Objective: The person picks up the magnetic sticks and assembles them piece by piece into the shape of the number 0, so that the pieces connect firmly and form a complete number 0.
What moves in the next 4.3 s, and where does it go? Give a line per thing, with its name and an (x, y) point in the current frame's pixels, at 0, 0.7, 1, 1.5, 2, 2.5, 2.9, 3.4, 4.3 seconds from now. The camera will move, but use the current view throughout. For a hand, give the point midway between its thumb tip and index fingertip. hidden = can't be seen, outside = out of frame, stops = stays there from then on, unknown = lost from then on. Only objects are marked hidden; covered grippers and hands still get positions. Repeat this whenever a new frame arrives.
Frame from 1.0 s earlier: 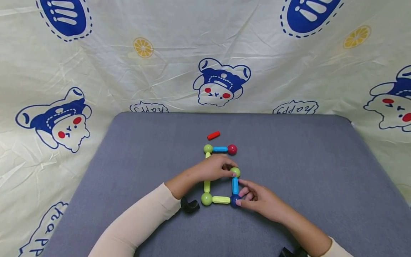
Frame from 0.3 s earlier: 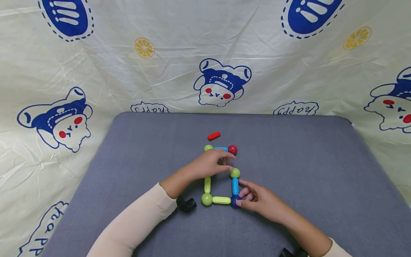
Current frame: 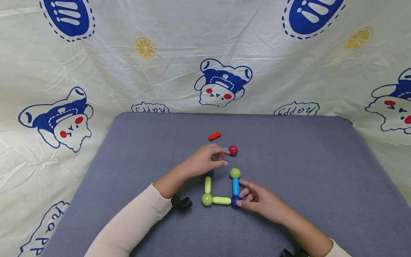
left hand: (235, 159) (219, 168) (218, 170) (216, 169) stops
right hand: (244, 189) (244, 189) (244, 189) (242, 187) (243, 172) (235, 147) (230, 137) (224, 133) (222, 137)

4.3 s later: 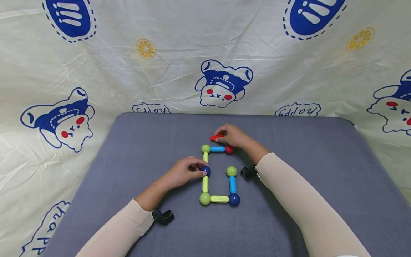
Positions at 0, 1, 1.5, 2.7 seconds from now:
red magnetic stick: (217, 137) (225, 138) (231, 152) (231, 159)
right hand: (222, 138) (233, 139) (237, 149) (238, 150)

